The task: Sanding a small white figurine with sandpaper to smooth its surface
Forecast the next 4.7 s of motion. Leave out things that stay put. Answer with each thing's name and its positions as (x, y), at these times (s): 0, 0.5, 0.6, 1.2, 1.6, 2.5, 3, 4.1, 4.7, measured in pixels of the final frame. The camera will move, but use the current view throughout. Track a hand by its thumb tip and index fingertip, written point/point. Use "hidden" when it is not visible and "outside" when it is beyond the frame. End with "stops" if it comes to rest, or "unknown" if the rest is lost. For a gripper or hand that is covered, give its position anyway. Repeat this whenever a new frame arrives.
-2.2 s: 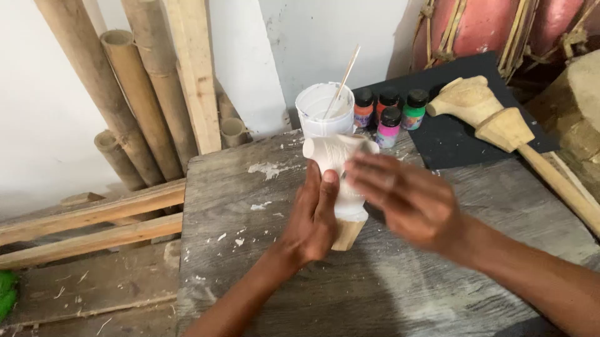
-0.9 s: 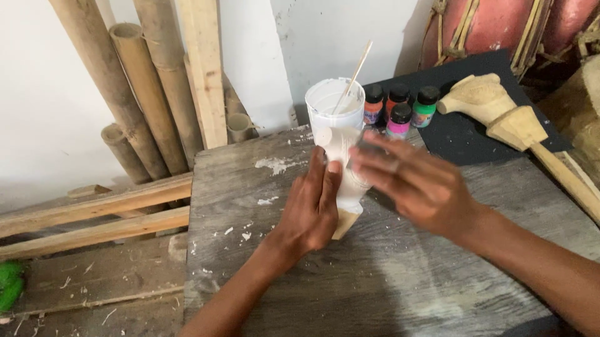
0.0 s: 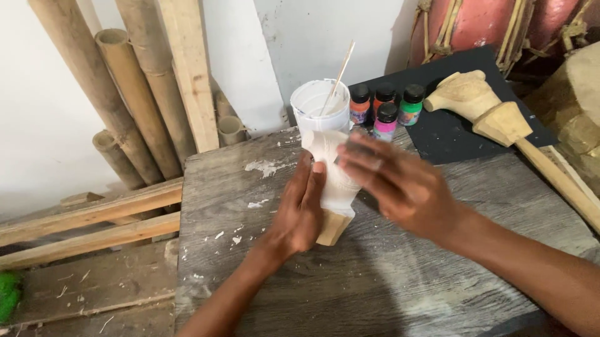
white-painted wooden torso figurine: (336, 185) (331, 185) (329, 184) (329, 189) (328, 187) (326, 186) (344, 198) (337, 187) (333, 181)
gray sandpaper piece: (361, 157) (353, 164) (352, 170) (349, 168) (353, 167) (354, 170) (355, 173) (347, 165) (347, 164)
left hand: (318, 159)/(325, 139) (311, 159)/(307, 146) (312, 157)/(330, 143) (311, 165)/(337, 173) (305, 160)/(326, 174) (304, 164)/(328, 178) (320, 181)/(338, 164) (311, 157)/(337, 173) (308, 150)/(331, 167)
right hand: (371, 166)/(344, 164) (350, 181)/(337, 174) (353, 181)/(337, 178) (342, 203)/(335, 193) (346, 198)/(336, 188) (351, 204)/(335, 195) (355, 211)/(330, 202) (348, 191)/(328, 190) (351, 191)/(324, 188)

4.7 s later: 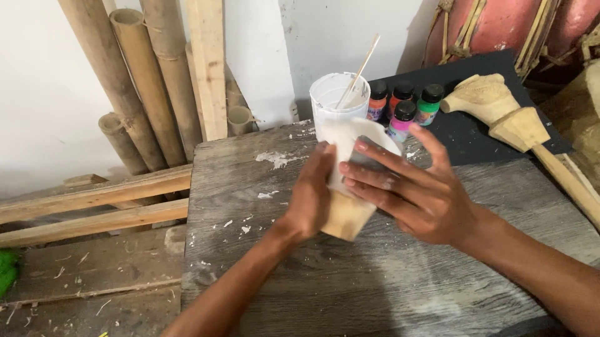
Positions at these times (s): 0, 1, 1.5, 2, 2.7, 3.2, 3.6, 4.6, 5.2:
white-painted wooden torso figurine: (352, 178) (348, 179) (376, 192) (377, 199) (377, 200) (377, 200) (377, 205) (364, 196) (353, 190)
gray sandpaper piece: (371, 161) (372, 168) (404, 151) (398, 155) (399, 160) (409, 169) (411, 169) (396, 174) (388, 180)
left hand: (329, 144)/(351, 163) (320, 150)/(340, 163) (350, 157)/(375, 144) (375, 197)/(385, 169) (371, 212)/(384, 167) (368, 191)/(392, 184) (365, 187)/(397, 194) (343, 157)/(390, 198) (335, 155)/(376, 171)
right hand: (374, 188)/(347, 184) (368, 190)/(349, 187) (405, 159)/(384, 147) (401, 165)/(379, 154) (401, 169)/(380, 154) (408, 168)/(388, 151) (405, 170)/(386, 150) (408, 171)/(373, 164) (388, 200)/(372, 182)

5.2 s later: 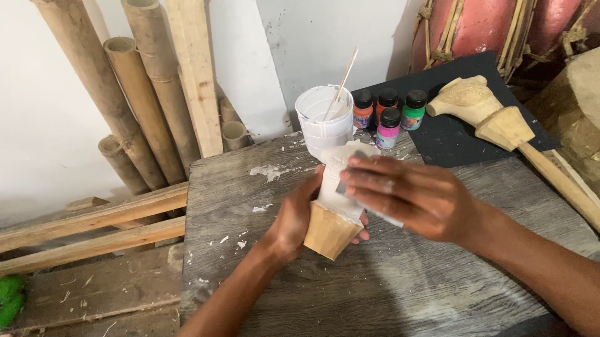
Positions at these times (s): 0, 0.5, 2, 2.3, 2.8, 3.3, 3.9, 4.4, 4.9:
white-painted wooden torso figurine: (339, 199) (342, 203) (341, 198) (342, 195) (348, 201) (345, 200) (333, 201) (329, 185) (334, 186)
gray sandpaper piece: (366, 189) (360, 180) (362, 182) (361, 180) (362, 180) (365, 174) (368, 183) (386, 141) (370, 179)
left hand: (319, 166)/(361, 179) (330, 167)/(356, 181) (319, 165)/(363, 183) (319, 163)/(366, 173) (326, 168)/(373, 179) (316, 165)/(370, 203) (304, 167)/(360, 176) (297, 159)/(348, 170) (318, 177)/(338, 167)
right hand: (367, 209)/(350, 192) (361, 203)/(344, 190) (361, 208)/(345, 199) (361, 204)/(342, 195) (367, 208)/(339, 196) (361, 194)/(349, 189) (360, 224)/(344, 204) (392, 157)/(367, 155) (382, 187)/(375, 177)

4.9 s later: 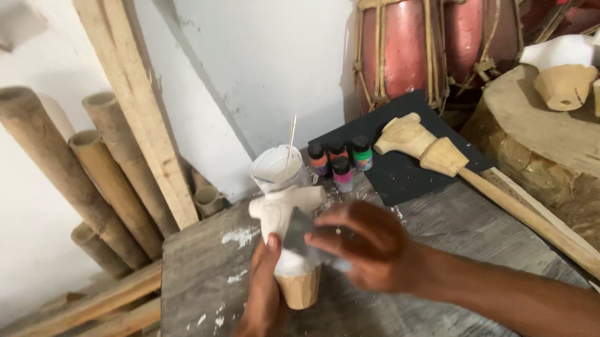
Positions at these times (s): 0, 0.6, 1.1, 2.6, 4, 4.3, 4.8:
white-painted wooden torso figurine: (292, 243) (299, 242) (295, 253) (306, 260) (299, 269) stops
gray sandpaper piece: (312, 238) (327, 230) (319, 261) (316, 276) (313, 259) stops
left hand: (272, 239)/(296, 223) (288, 238)/(292, 206) (261, 230)/(298, 231) (272, 235)/(303, 244) (277, 225)/(300, 251) (279, 225)/(298, 242) (282, 229)/(299, 247)
right hand: (327, 242)/(314, 237) (320, 231)/(310, 223) (304, 271)/(310, 257) (296, 282)/(333, 273) (290, 263)/(300, 237) (295, 262)/(300, 232) (296, 266)/(294, 227)

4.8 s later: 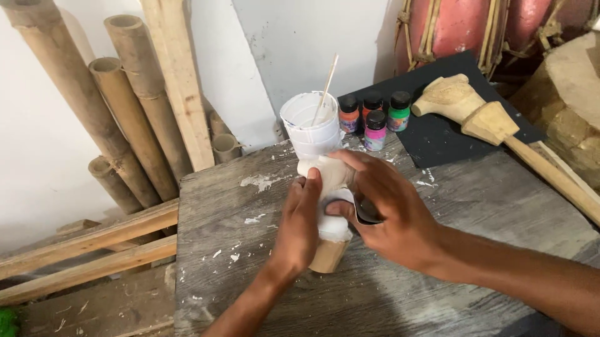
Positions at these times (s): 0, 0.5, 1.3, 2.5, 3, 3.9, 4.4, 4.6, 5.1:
white-painted wooden torso figurine: (333, 213) (335, 217) (335, 220) (334, 219) (339, 226) (335, 215) (343, 226) (338, 226) (343, 227)
gray sandpaper piece: (352, 204) (357, 187) (367, 196) (354, 226) (361, 204) (356, 223) (363, 199) (354, 219) (365, 188)
left hand: (316, 171)/(331, 193) (313, 174)/(349, 198) (306, 173)/(346, 184) (294, 179)/(335, 183) (303, 184)/(355, 194) (300, 170)/(337, 187) (307, 179)/(353, 194) (300, 180)/(336, 209) (313, 182)/(342, 204)
right hand: (329, 208)/(334, 166) (337, 196)/(340, 170) (344, 200)/(336, 160) (336, 233)/(358, 227) (342, 215)/(337, 187) (330, 226)/(368, 216) (341, 201)/(344, 185) (331, 230)/(339, 210) (345, 193)/(343, 172)

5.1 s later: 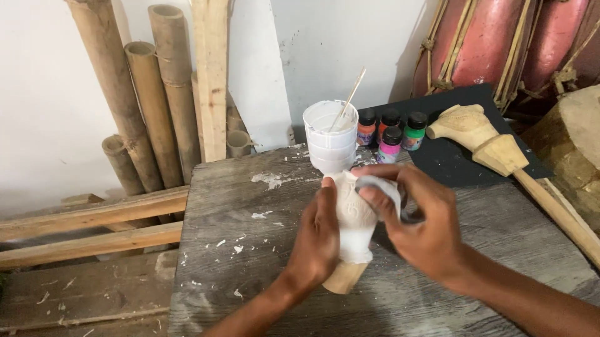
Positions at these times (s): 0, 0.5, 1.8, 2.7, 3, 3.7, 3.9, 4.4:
white-painted wooden torso figurine: (352, 229) (350, 225) (344, 204) (352, 202) (357, 205) (343, 194) (344, 189) (344, 196)
gray sandpaper piece: (382, 192) (376, 208) (386, 192) (417, 193) (428, 165) (370, 200) (376, 195) (370, 186)
left hand: (329, 182)/(354, 208) (327, 185)/(350, 211) (330, 189)/(331, 190) (336, 189)/(349, 181) (330, 179)/(377, 201) (317, 175)/(350, 195) (321, 170)/(353, 196) (325, 175)/(349, 205)
right hand: (363, 194)/(362, 175) (354, 212)/(349, 181) (363, 197)/(364, 183) (386, 197)/(395, 180) (397, 167)/(394, 155) (350, 207)/(355, 191) (352, 199)/(357, 176) (348, 191)/(351, 172)

